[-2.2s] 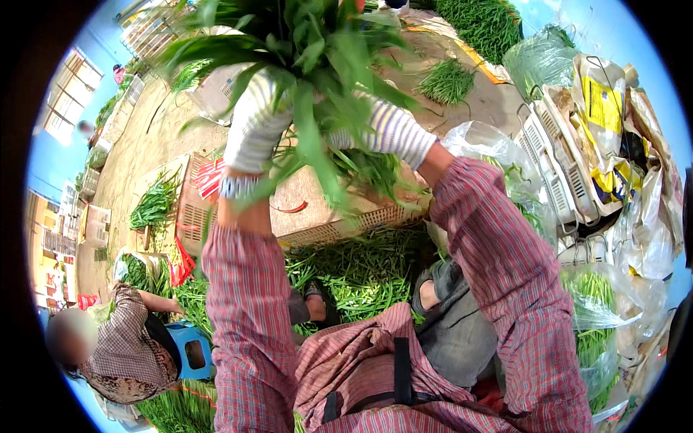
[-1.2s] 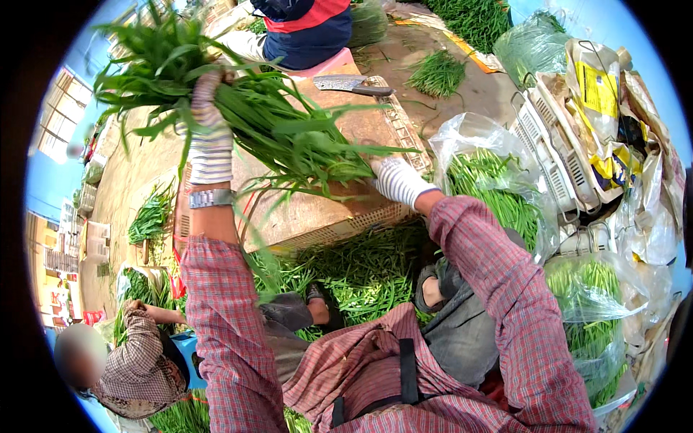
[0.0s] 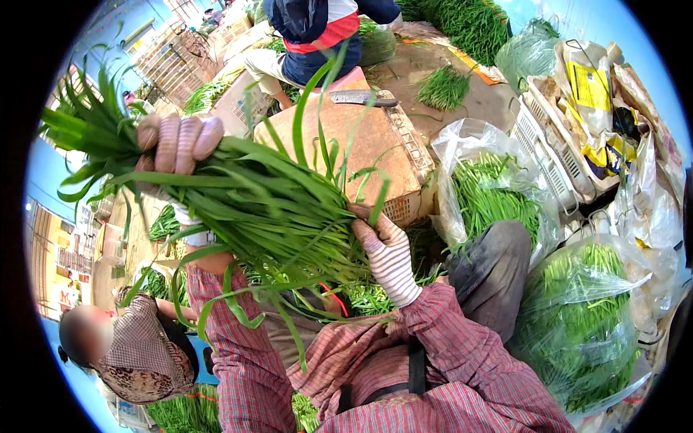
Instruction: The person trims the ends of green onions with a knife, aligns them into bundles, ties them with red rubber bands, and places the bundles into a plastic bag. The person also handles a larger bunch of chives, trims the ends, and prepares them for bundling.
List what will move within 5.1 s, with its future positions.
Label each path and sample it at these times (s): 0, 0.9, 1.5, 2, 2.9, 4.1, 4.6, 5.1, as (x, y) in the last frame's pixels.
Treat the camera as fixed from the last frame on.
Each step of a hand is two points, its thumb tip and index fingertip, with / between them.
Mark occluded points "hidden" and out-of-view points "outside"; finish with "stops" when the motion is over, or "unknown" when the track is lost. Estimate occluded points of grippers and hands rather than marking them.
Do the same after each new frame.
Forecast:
bunch of green chives: (233, 184) (213, 264) (217, 277) (222, 345) (219, 323) (228, 279) (232, 283) (259, 307)
left hand: (142, 169)/(141, 143) (111, 277)/(105, 273) (107, 290)/(104, 286) (90, 326)/(96, 345) (87, 321)/(86, 330) (111, 232)/(109, 221) (101, 247)/(100, 232) (136, 312)/(137, 303)
right hand: (358, 224)/(351, 211) (338, 213)/(330, 211) (402, 238)/(396, 242) (311, 272)/(296, 255) (353, 293)/(345, 265) (344, 257)/(344, 251) (340, 278)/(330, 260) (354, 262)/(347, 240)

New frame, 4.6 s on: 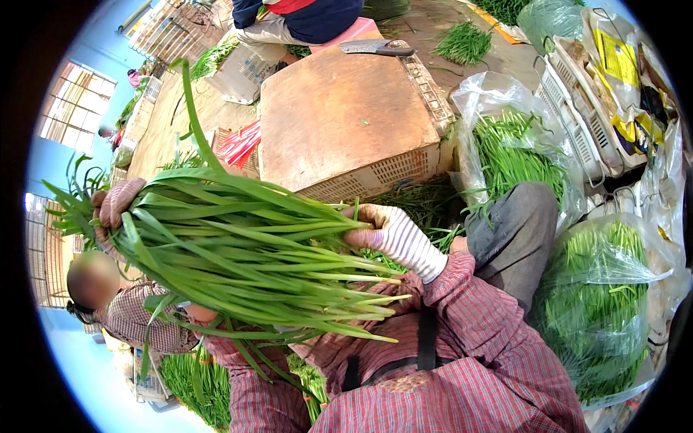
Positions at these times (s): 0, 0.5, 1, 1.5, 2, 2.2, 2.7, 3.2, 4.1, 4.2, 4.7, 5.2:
bunch of green chives: (227, 244) (259, 270) (250, 280) (252, 284) (245, 285) (256, 289) (253, 282) (258, 285) (256, 275) (250, 276) (254, 266) (271, 278)
left hand: (94, 221)/(92, 206) (134, 283)/(136, 274) (147, 311)/(144, 300) (164, 303)/(161, 293) (158, 301)/(156, 292) (166, 305)/(169, 301) (164, 291)/(165, 286) (169, 297)/(175, 290) (167, 297)/(175, 290) (164, 300)/(170, 297) (173, 289)/(174, 275) (188, 299)/(191, 291)
right hand: (349, 236)/(340, 216) (366, 218)/(359, 194) (359, 213)/(345, 193) (427, 180)/(423, 170) (309, 251)/(310, 242) (366, 193)/(361, 196) (350, 268)/(343, 255) (357, 266)/(334, 246) (350, 277)/(362, 254) (318, 275)/(339, 245) (329, 208)/(317, 203) (396, 186)/(385, 185)

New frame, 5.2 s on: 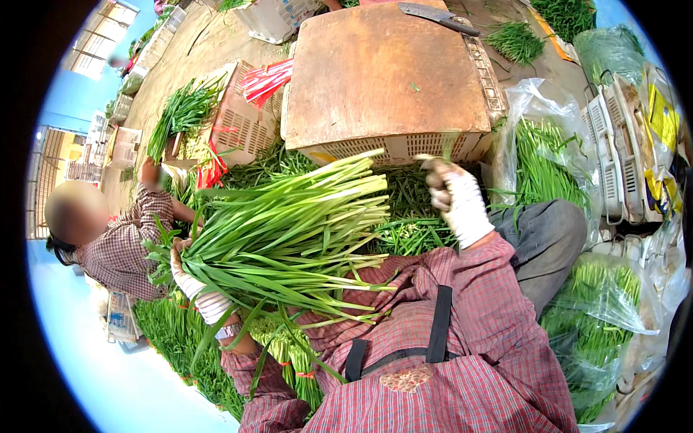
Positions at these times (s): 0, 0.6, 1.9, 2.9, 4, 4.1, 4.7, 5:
left hand: (174, 249)/(178, 240) (167, 252)/(171, 239) (169, 241)/(173, 233) (174, 242)/(178, 237) (171, 244)/(177, 238) (173, 244)/(179, 238) (177, 233)/(183, 231) (182, 232)/(187, 229)
right hand: (438, 165)/(424, 160) (333, 221)/(333, 217) (320, 214)/(328, 197) (329, 219)/(333, 219) (414, 182)/(413, 181) (428, 180)/(429, 178) (347, 226)/(359, 209) (339, 218)/(340, 207)

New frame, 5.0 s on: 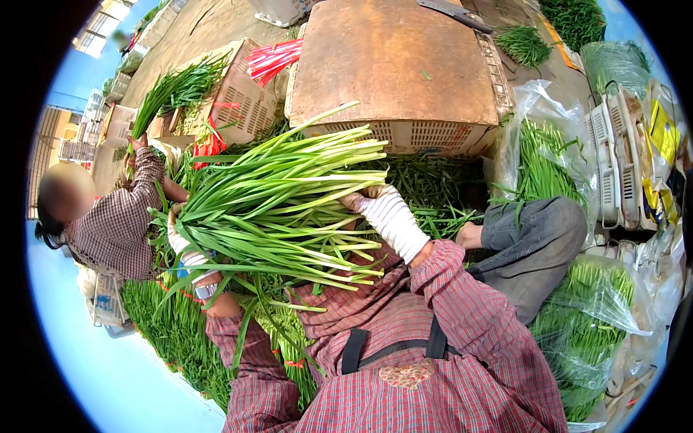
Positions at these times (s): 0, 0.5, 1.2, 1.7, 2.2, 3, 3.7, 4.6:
left hand: (173, 211)/(178, 208) (171, 217)/(177, 212) (175, 215)/(180, 210) (158, 214)/(163, 208) (165, 222)/(170, 222) (163, 221)/(171, 218) (171, 226)/(177, 214) (175, 224)/(183, 212)
right hand: (341, 199)/(342, 189) (411, 183)/(415, 182) (434, 172)/(440, 184) (342, 215)/(351, 209) (388, 228)/(398, 224) (454, 191)/(463, 181) (368, 272)/(375, 268) (362, 280)/(370, 266)

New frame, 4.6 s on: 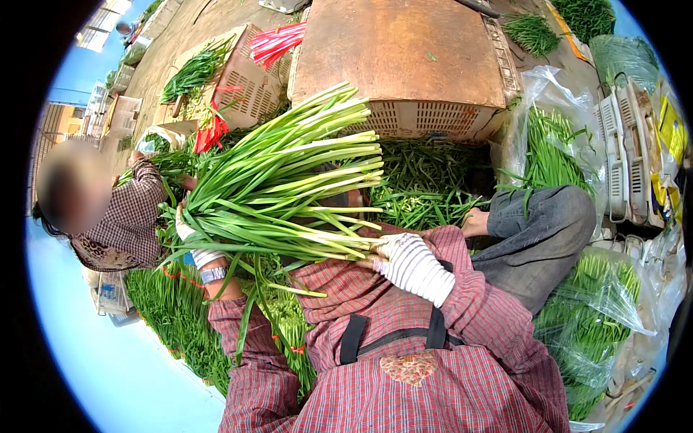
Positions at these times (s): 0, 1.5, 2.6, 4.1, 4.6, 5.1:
bunch of green chives: (273, 184) (274, 188) (276, 188) (282, 219) (285, 217) (278, 219)
left hand: (177, 209)/(186, 196) (173, 215)/(177, 201) (174, 208)/(179, 197) (176, 226)/(182, 226) (181, 218)/(186, 220) (178, 219)/(184, 219)
right hand: (364, 264)/(373, 250) (370, 198)/(365, 198) (377, 221)/(385, 209) (501, 213)/(494, 220) (387, 214)/(391, 197) (337, 194)/(340, 188)

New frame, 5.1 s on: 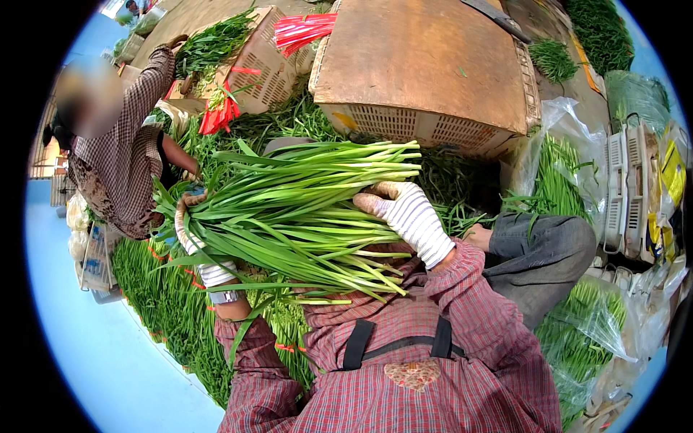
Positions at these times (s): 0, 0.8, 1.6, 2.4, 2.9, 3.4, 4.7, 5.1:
bunch of green chives: (290, 214) (289, 214) (283, 228) (273, 230) (278, 228) (274, 226) (279, 226) (280, 222)
left hand: (179, 201)/(186, 202) (171, 203)/(177, 194) (150, 234)/(142, 203) (155, 228)/(151, 194) (157, 221)/(155, 189) (156, 225)/(154, 190) (162, 179)/(168, 188) (165, 179)/(170, 178)
right hand: (359, 198)/(360, 191) (514, 197)/(530, 183) (357, 190)/(350, 168) (351, 184)/(348, 172) (403, 174)/(400, 149) (370, 181)/(367, 166) (451, 181)/(452, 178) (369, 251)/(372, 227)

